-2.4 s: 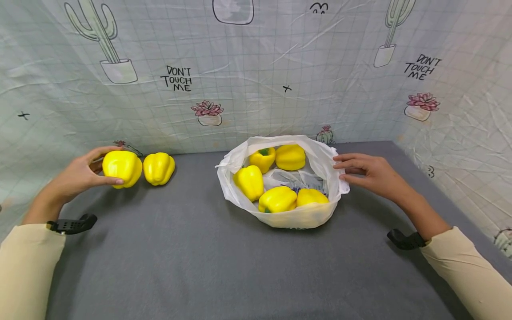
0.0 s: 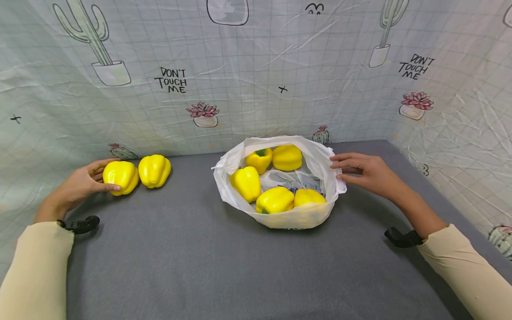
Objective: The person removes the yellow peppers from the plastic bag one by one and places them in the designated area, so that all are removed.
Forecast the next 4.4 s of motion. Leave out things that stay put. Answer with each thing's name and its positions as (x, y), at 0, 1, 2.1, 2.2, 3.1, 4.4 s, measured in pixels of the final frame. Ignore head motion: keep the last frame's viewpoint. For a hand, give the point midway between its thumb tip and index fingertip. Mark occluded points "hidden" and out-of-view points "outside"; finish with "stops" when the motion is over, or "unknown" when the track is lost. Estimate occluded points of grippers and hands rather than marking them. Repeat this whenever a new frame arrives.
left hand: (117, 173) (121, 170) (149, 149) (157, 151) (214, 163) (278, 156)

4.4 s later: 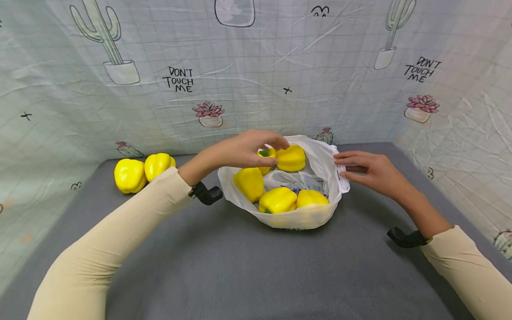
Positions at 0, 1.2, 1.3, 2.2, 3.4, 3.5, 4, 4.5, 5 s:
yellow bell pepper: (290, 158) (293, 159) (293, 160) (293, 166) (307, 163) (306, 164) (297, 170) (287, 164) (278, 165)
left hand: (281, 155) (303, 154) (303, 155) (295, 166) (313, 162) (312, 162) (304, 171) (292, 167) (283, 168)

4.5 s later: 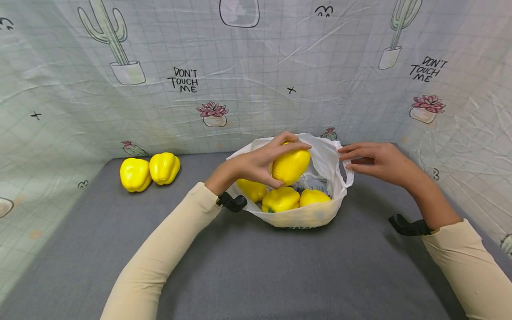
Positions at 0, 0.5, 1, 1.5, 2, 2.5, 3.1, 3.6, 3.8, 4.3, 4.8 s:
yellow bell pepper: (290, 164) (282, 165) (276, 165) (276, 158) (271, 154) (260, 160) (227, 149) (196, 156) (189, 157) (183, 160) (183, 160)
left hand: (296, 167) (287, 168) (281, 167) (283, 159) (277, 156) (264, 159) (233, 150) (201, 155) (193, 156) (188, 159) (188, 159)

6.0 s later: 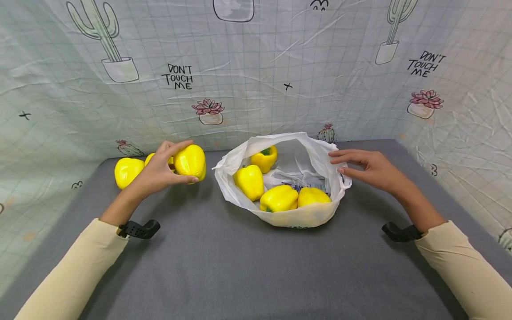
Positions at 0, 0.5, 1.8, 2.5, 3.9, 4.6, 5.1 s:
left hand: (193, 161) (195, 161) (186, 166) (182, 165) (184, 163) (199, 142) (257, 166)

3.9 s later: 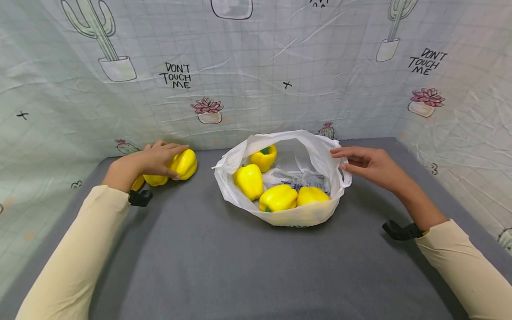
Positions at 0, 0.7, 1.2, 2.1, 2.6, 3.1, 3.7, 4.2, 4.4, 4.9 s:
yellow bell pepper: (278, 198) (278, 198) (278, 198) (278, 198) (280, 189) (289, 181) (297, 178) stops
left hand: (182, 163) (197, 141) (255, 166) (275, 209) (282, 185) (288, 182) (304, 177) (303, 170) (304, 167) (305, 180)

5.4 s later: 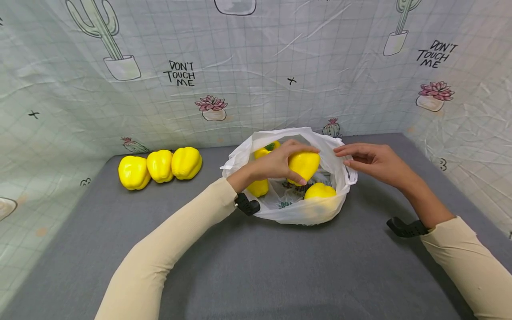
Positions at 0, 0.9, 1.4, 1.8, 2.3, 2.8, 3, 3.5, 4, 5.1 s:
yellow bell pepper: (302, 166) (304, 156) (303, 155) (300, 153) (291, 152) (282, 154) (277, 154) (251, 150) (222, 155) (181, 176)
left hand: (312, 167) (308, 150) (306, 150) (304, 148) (294, 147) (285, 150) (278, 149) (251, 146) (221, 148) (179, 169)

